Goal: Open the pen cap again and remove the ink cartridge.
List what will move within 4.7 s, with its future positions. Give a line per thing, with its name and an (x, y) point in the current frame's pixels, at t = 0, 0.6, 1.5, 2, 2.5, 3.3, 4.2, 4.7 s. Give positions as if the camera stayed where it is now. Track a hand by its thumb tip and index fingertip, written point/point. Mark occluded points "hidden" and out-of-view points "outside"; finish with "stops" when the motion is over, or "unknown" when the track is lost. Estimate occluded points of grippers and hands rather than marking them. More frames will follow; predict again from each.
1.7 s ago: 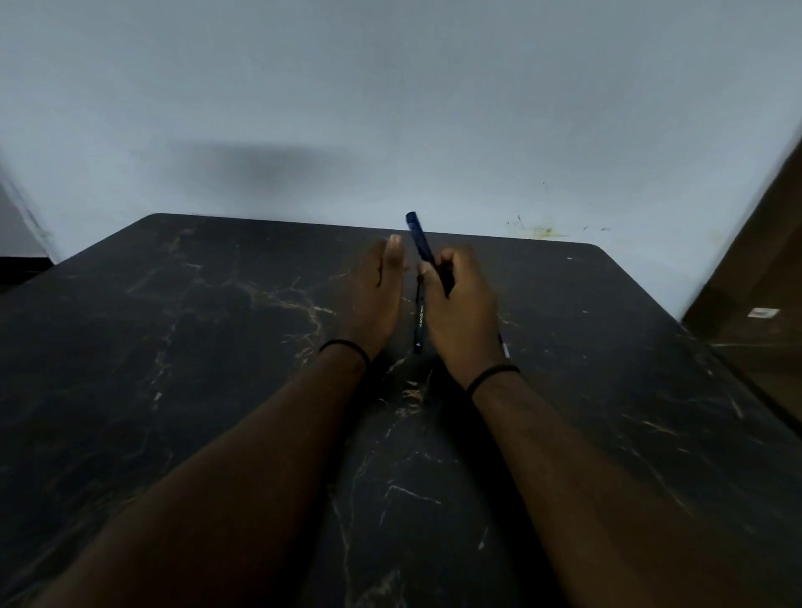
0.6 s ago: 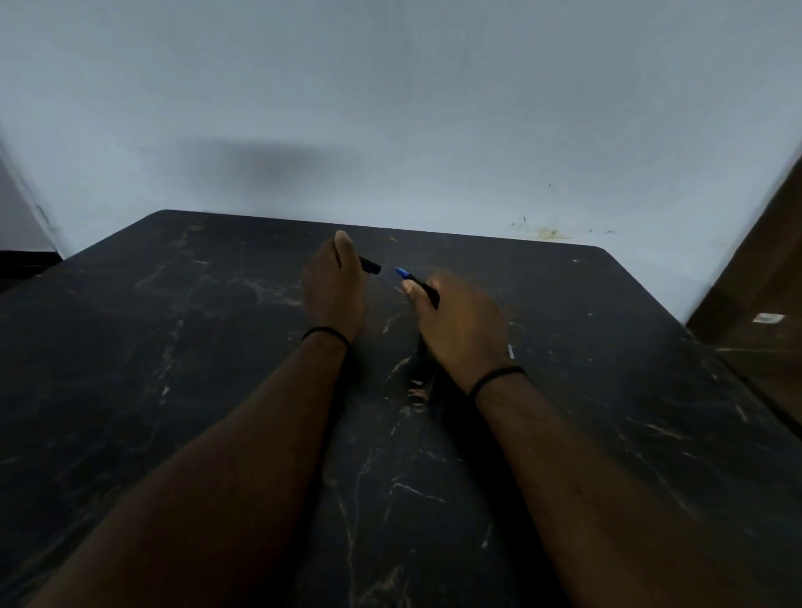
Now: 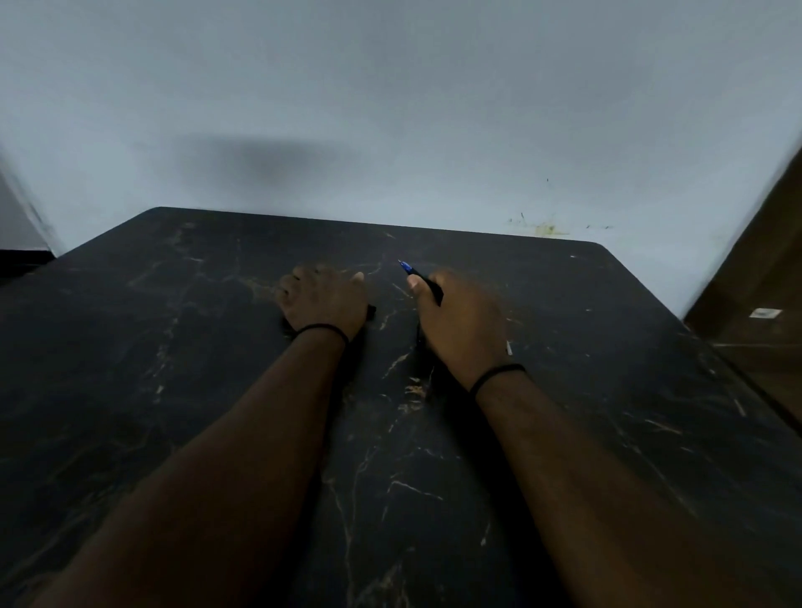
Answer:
black pen barrel: (435, 291) (418, 299) (412, 307) (410, 305) (413, 289) (413, 292) (415, 300) (410, 293)
black pen grip section with blue tip: (412, 272) (400, 252) (390, 260) (389, 258) (393, 260) stops
left hand: (352, 270)/(316, 278) (392, 245)/(416, 246) (382, 240)/(399, 246) (380, 239)/(397, 247) (380, 241)/(402, 246) (383, 243)/(402, 255) stops
right hand: (416, 274)/(431, 304) (416, 265)/(399, 290) (400, 280)/(398, 304) (395, 279)/(391, 303) (407, 275)/(403, 285) (410, 275)/(399, 291) (413, 272)/(397, 293) (410, 273)/(397, 286)

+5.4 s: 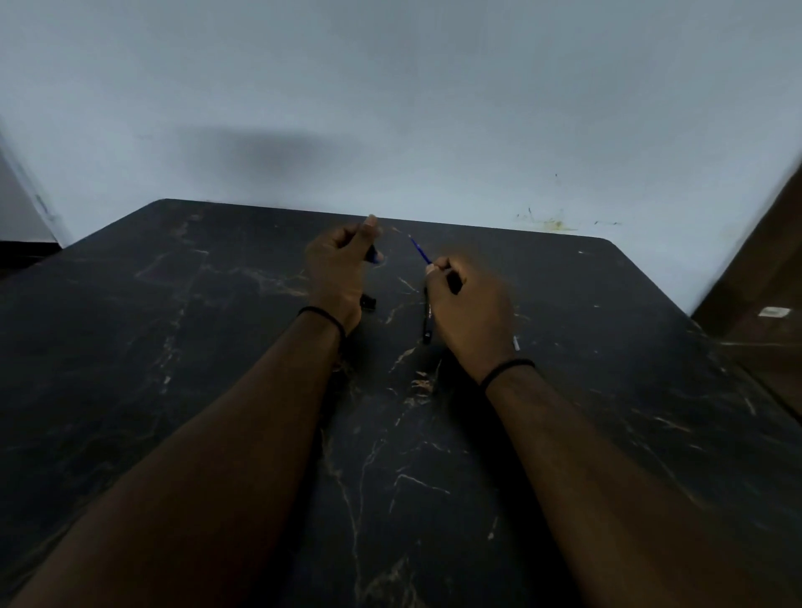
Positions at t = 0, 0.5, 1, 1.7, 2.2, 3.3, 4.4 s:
black pen barrel: (451, 280) (455, 280) (469, 272) (448, 268) (439, 258) (437, 257) (422, 252)
black pen grip section with blue tip: (371, 253) hidden hidden hidden hidden hidden (420, 314)
blue ink cartridge: (425, 256) (430, 255) (452, 243) (500, 210) (514, 259) (502, 301) hidden
blue ink cartridge: (491, 303) (491, 303) (491, 303) (491, 303) (491, 303) (491, 303) (474, 263)
left hand: (369, 221)/(377, 239) (404, 275)/(395, 284) (413, 263)/(413, 258) (454, 275)/(443, 286) (444, 269)/(421, 288) (442, 269)/(429, 282) (428, 263)/(417, 273)
right hand: (434, 265)/(435, 284) (437, 265)/(437, 281) (451, 251)/(450, 258) (498, 219)/(493, 214) (513, 260)/(514, 273) (509, 289)/(515, 309) (466, 271)/(479, 274)

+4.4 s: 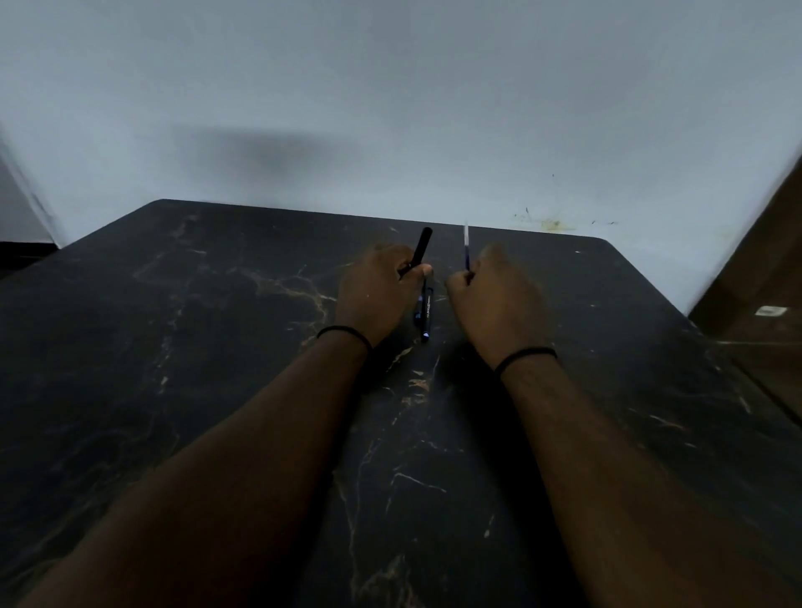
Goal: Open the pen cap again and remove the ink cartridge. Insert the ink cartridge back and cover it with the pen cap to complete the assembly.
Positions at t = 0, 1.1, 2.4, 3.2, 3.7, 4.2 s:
black pen barrel: (419, 252) (412, 260) (459, 253) (459, 255) (458, 266) (445, 281)
black pen grip section with blue tip: (417, 313) (417, 313) (417, 313) (399, 276) (387, 252) (370, 243)
blue ink cartridge: (467, 263) (482, 228) (481, 216) (480, 217) (434, 239) (414, 267)
left hand: (425, 263)/(414, 273) (414, 259)/(412, 248) (425, 275)/(390, 297) (411, 292)/(378, 295) (376, 235)/(385, 254) (357, 238)/(370, 244)
right hand: (462, 271)/(475, 274) (479, 228)/(464, 227) (467, 237)/(466, 246) (467, 238)/(468, 249) (444, 252)/(442, 260) (431, 273)/(428, 283)

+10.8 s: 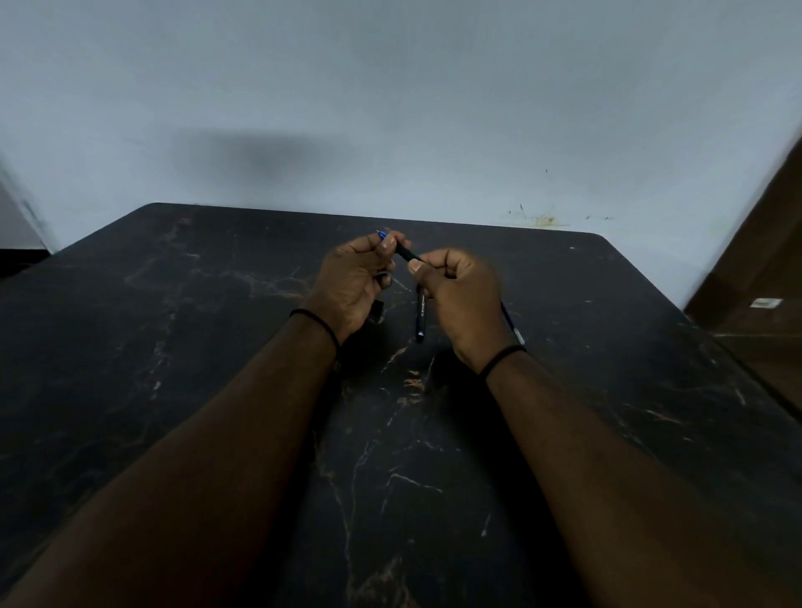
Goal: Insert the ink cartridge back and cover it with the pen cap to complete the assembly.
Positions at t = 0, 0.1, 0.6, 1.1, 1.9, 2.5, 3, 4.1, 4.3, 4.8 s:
black pen barrel: (436, 272) (436, 271) (436, 269) (435, 271) (424, 281) (418, 284) (423, 280) (426, 283) (426, 281) (430, 275)
black pen cap: (376, 311) (376, 311) (376, 311) (375, 308) (364, 247) (373, 256) (377, 251) (388, 264) (389, 262) (410, 242)
left hand: (393, 244)/(403, 243) (391, 243)/(402, 242) (392, 235)/(401, 238) (367, 275)/(344, 287) (358, 238)/(365, 251) (367, 241)/(371, 257) (374, 236)/(373, 252) (383, 244)/(382, 264) (384, 242)/(381, 262) (372, 224)/(389, 253)
right hand: (412, 263)/(414, 265) (412, 262)/(412, 265) (416, 257)/(416, 262) (420, 262)/(419, 270) (410, 273)/(413, 282) (405, 278)/(409, 287) (407, 274)/(409, 283) (410, 276)/(411, 286) (410, 275)/(412, 285) (422, 276)/(432, 290)

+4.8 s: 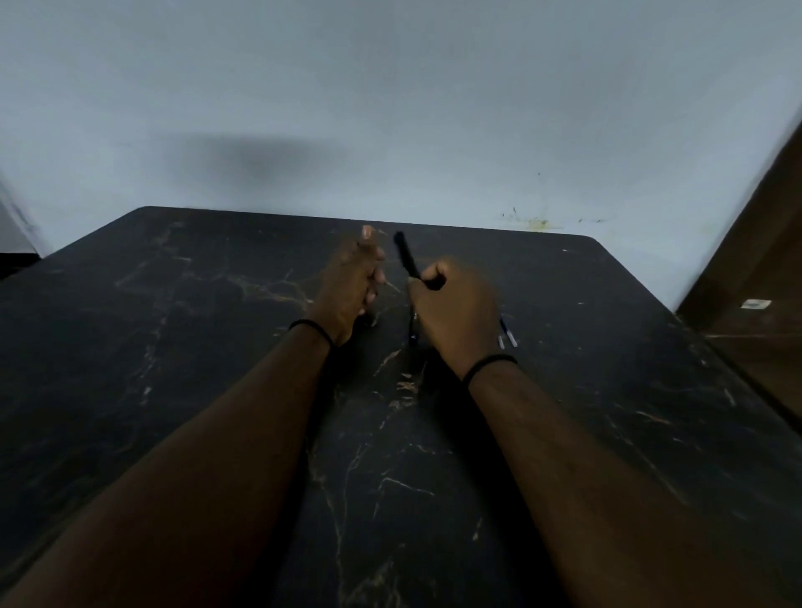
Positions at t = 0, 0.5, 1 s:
black pen barrel: (422, 278) (443, 293) (425, 300)
black pen cap: (402, 246) (440, 276) (424, 282)
left hand: (365, 227)/(382, 257) (388, 243)/(391, 271) (388, 245)/(390, 272)
right hand: (415, 279)/(424, 293) (433, 292)/(449, 310) (426, 290)/(440, 306)

